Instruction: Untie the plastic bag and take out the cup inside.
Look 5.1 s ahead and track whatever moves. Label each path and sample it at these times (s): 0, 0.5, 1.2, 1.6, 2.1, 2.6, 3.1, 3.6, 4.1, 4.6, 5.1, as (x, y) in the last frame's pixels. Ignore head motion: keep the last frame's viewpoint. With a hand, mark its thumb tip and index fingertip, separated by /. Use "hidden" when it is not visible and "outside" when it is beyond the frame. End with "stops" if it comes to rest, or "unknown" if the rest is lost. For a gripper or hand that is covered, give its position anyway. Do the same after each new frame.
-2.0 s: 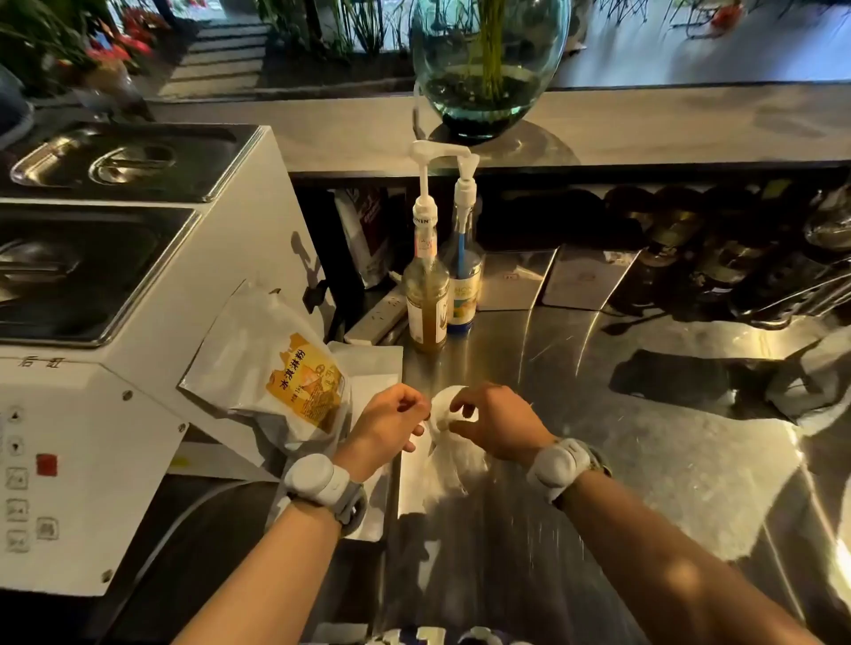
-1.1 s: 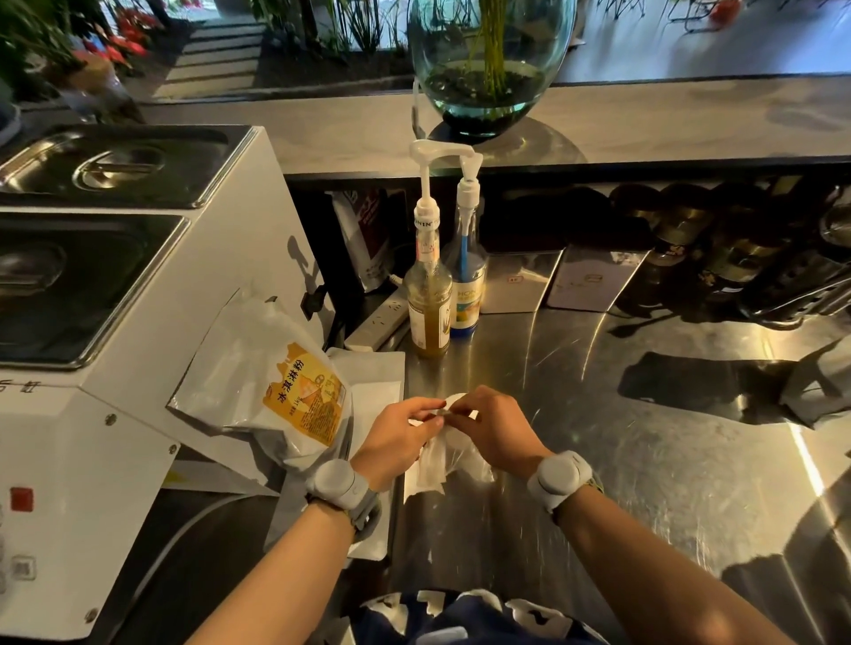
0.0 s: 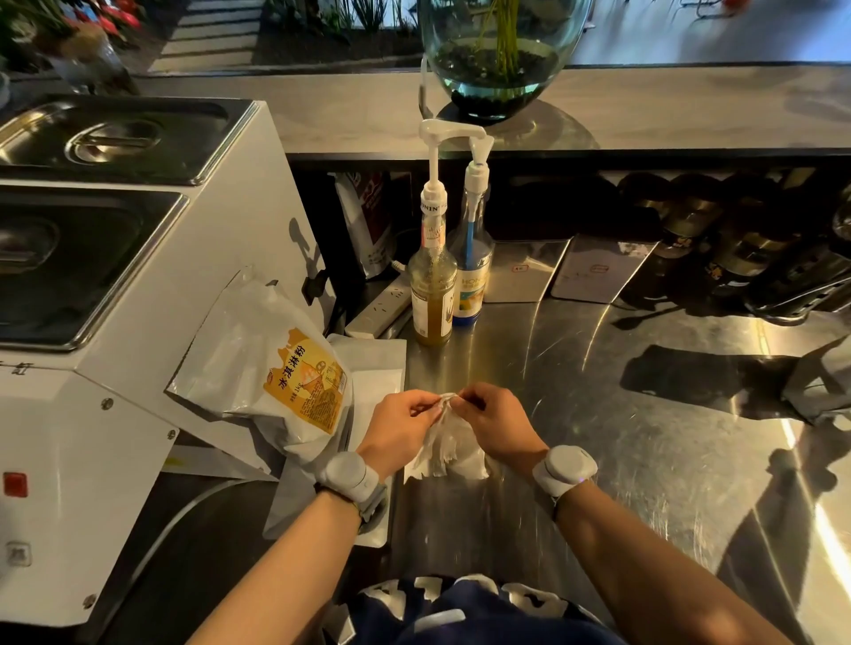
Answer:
translucent plastic bag: (449, 444) (453, 440) (444, 426) (436, 420) (437, 427) (442, 426) (442, 426) (443, 406) (441, 382) (455, 396) (462, 396)
stack of white cup lids: (458, 415) (458, 415) (458, 415) (439, 417) (439, 435) (439, 434) (442, 432) (448, 419) (447, 413) (448, 416) (461, 421)
left hand: (438, 405)/(446, 398) (435, 405)/(442, 400) (433, 393)/(440, 391) (430, 389)/(437, 381) (424, 390)/(428, 388) (433, 395)/(441, 400) (418, 390)/(425, 401) (398, 374)/(411, 380) (408, 344)/(419, 345) (433, 382)/(434, 366) (433, 405)/(443, 396)
right hand: (453, 399)/(454, 406) (453, 405)/(454, 399) (450, 409)/(445, 407) (450, 412)/(445, 407) (452, 412)/(447, 409) (453, 402)/(449, 402) (464, 415)/(463, 414) (470, 383)/(470, 391) (448, 395)/(459, 366) (451, 369)/(453, 377) (460, 356)/(465, 349)

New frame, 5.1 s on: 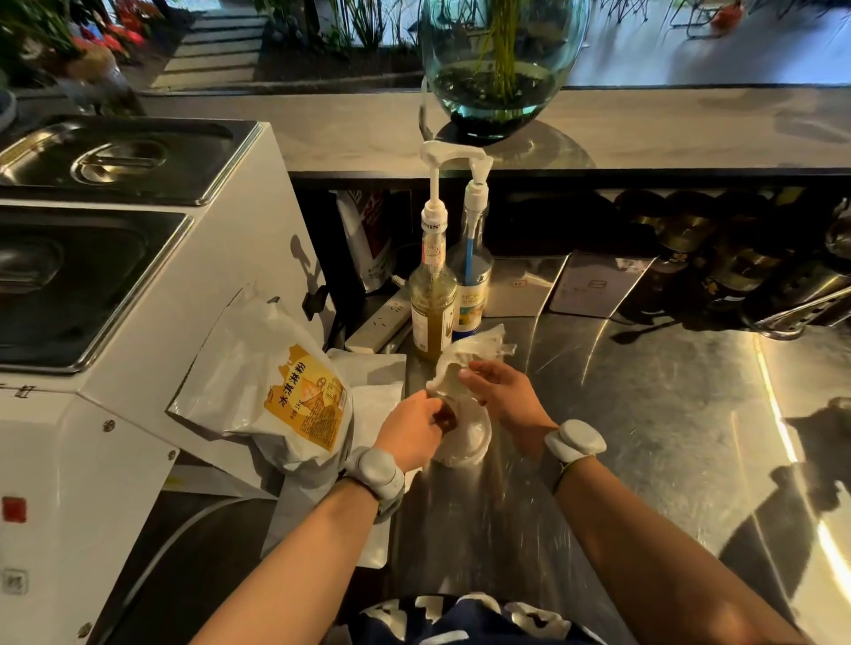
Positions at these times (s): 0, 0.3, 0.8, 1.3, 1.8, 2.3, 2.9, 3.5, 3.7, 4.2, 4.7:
left hand: (433, 421)/(443, 412) (446, 430)/(453, 410) (440, 415)/(446, 406) (442, 402)/(446, 407) (462, 396)/(460, 391) (465, 397)/(467, 392) (456, 414)/(460, 408) (465, 373)/(459, 367) (458, 372)/(460, 370) (449, 388)/(452, 387) (477, 384)/(469, 376)
right hand: (460, 372)/(465, 365) (451, 355)/(452, 370) (462, 385)/(472, 393) (473, 407)/(476, 408) (469, 407)/(469, 403) (486, 383)/(477, 384) (494, 315)/(499, 322) (494, 280)/(492, 309) (488, 328)/(482, 327) (463, 353)/(453, 339) (448, 330)/(464, 339)

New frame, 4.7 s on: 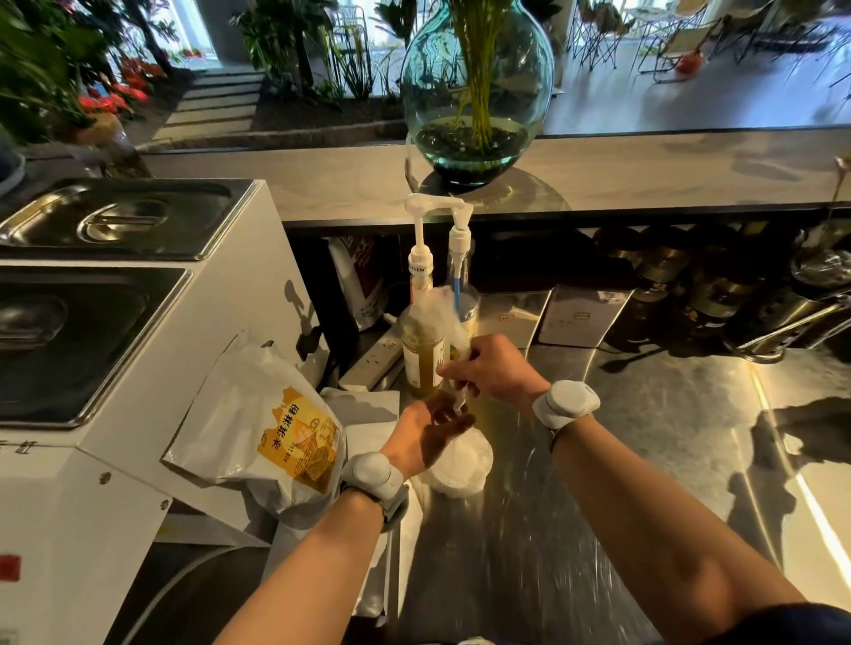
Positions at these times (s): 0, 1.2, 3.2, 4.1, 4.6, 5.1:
translucent plastic bag: (457, 436) (455, 432) (453, 420) (462, 437) (464, 444) (459, 439)
stack of white cup lids: (459, 465) (455, 462) (469, 450) (460, 456) stops
left hand: (469, 419)/(461, 411) (456, 404)/(450, 392) (441, 405)/(448, 411) (443, 429)/(443, 430) (441, 441)/(441, 445) (435, 408)/(441, 413)
right hand: (438, 367)/(453, 376) (447, 350)/(466, 351) (461, 393)/(454, 385) (460, 436)/(465, 434) (457, 436)/(453, 439) (457, 433)/(455, 431)

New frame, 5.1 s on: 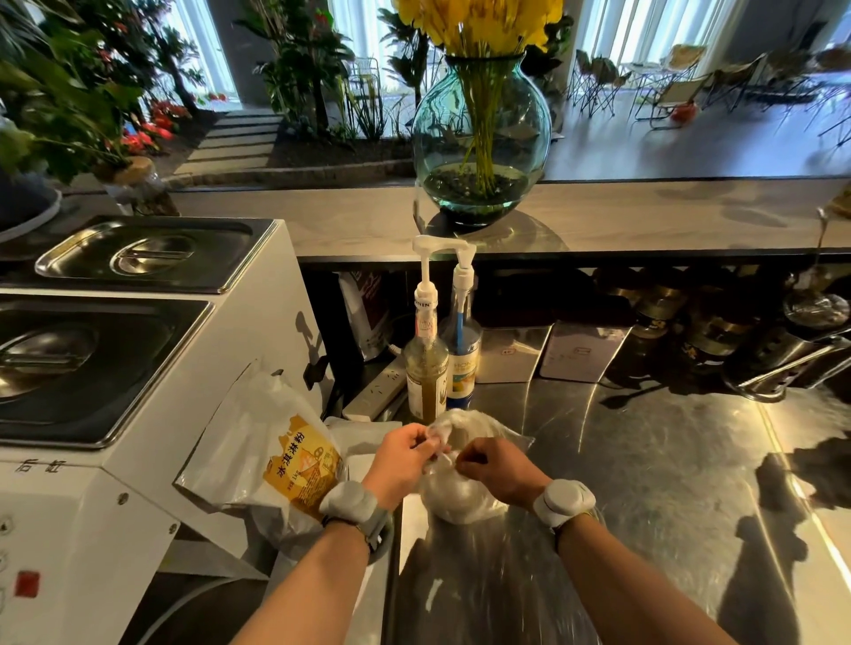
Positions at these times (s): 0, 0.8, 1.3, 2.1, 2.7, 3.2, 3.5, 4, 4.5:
translucent plastic bag: (460, 472) (450, 471) (457, 461) (460, 480) (456, 465) (462, 479) (463, 481) (473, 474) (466, 447)
left hand: (437, 440)/(442, 445) (412, 401)/(418, 431) (402, 402)/(399, 389) (443, 432)/(450, 440) (426, 397)/(437, 415) (451, 430)/(453, 440) (448, 446)/(451, 440) (453, 450)/(452, 464) (413, 389)/(421, 403)
right hand: (458, 465)/(457, 464) (471, 451)/(469, 454) (464, 453)/(468, 453) (451, 455)/(456, 459) (451, 456)/(471, 455) (468, 442)/(472, 447) (468, 434)/(465, 441) (487, 413)/(481, 414) (494, 432)/(475, 414)

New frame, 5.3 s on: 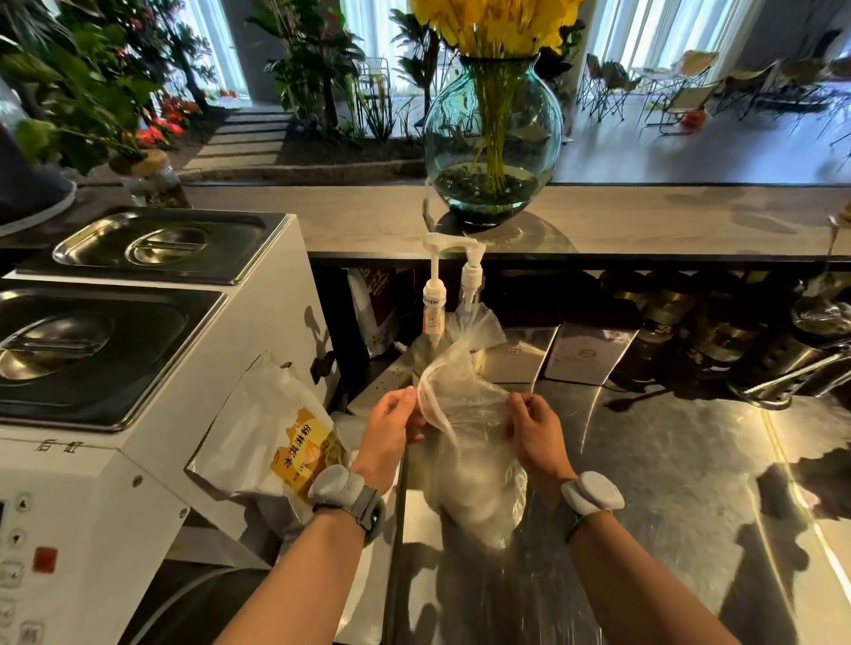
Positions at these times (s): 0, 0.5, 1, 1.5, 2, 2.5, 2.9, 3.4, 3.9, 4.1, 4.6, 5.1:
translucent plastic bag: (472, 436) (459, 439) (473, 438) (476, 434) (470, 429) (468, 428) (466, 439) (459, 440) (456, 424) (454, 406) (452, 421) (386, 506)
stack of white cup lids: (476, 493) (470, 489) (474, 487) (465, 468) (461, 448) (458, 449) (465, 458) (459, 466) stops
left hand: (412, 389)/(423, 399) (435, 466)/(443, 472) (441, 461)/(452, 469) (446, 438)/(459, 442) (442, 407)/(437, 404) (439, 418)/(439, 416) (432, 391)/(438, 391) (411, 380)/(418, 385) (377, 369)/(387, 372) (360, 342)/(368, 348) (483, 469)/(436, 367) (375, 486)/(381, 465)
right hand: (511, 393)/(504, 408) (475, 454)/(484, 426) (463, 467)/(476, 450) (466, 440)/(466, 433) (489, 425)/(482, 419) (486, 433)/(486, 432) (505, 414)/(506, 401) (495, 433)/(505, 439) (514, 398)/(524, 403) (514, 376)/(525, 387) (459, 380)/(444, 378) (420, 475)/(420, 409)

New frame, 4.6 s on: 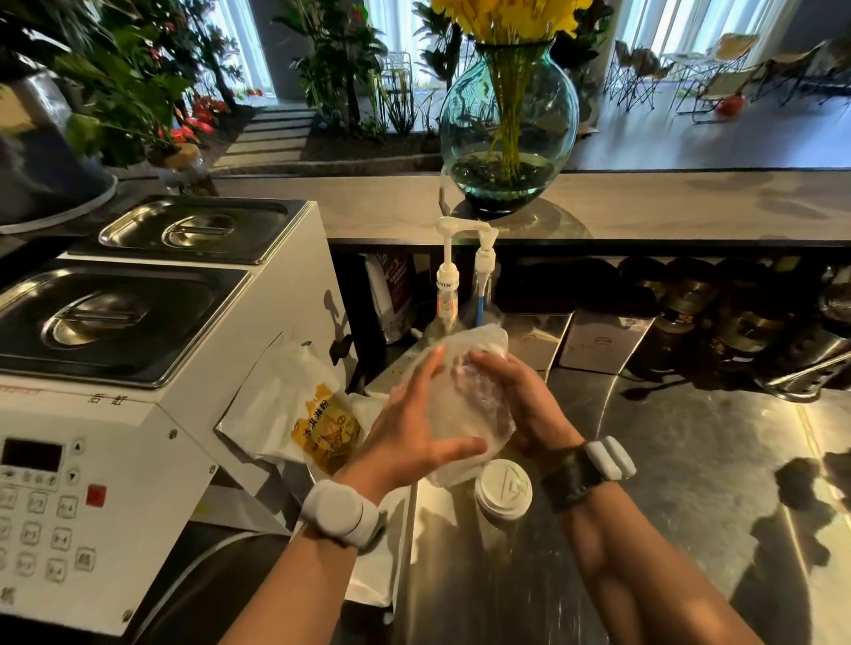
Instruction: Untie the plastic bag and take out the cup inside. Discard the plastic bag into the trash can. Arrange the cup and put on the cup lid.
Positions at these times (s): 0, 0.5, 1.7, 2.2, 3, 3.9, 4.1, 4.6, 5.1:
translucent plastic bag: (461, 399) (400, 479) (375, 460) (355, 447) stops
white plastic cup lid: hidden hidden hidden (465, 421) (471, 420) (469, 411) (481, 404) (506, 412) (473, 443)
small translucent plastic cup: hidden (453, 397) (453, 397) (453, 397) (454, 394) (458, 386) (453, 392) (448, 424) (463, 454)
left hand: (489, 441)/(446, 345) (388, 459)/(393, 439) (424, 469)/(383, 441) (461, 434)/(431, 390) (465, 391)/(422, 373) (453, 378)/(447, 397) (443, 379)/(446, 396) (443, 427)/(433, 427) (456, 468)/(440, 433)
right hand: (468, 358)/(454, 357) (430, 448)/(431, 387) (411, 397)/(415, 397) (480, 400)/(477, 402) (485, 403)/(495, 401) (482, 398)/(482, 401) (501, 395)/(501, 398) (516, 434)/(522, 427) (489, 463)/(498, 464)

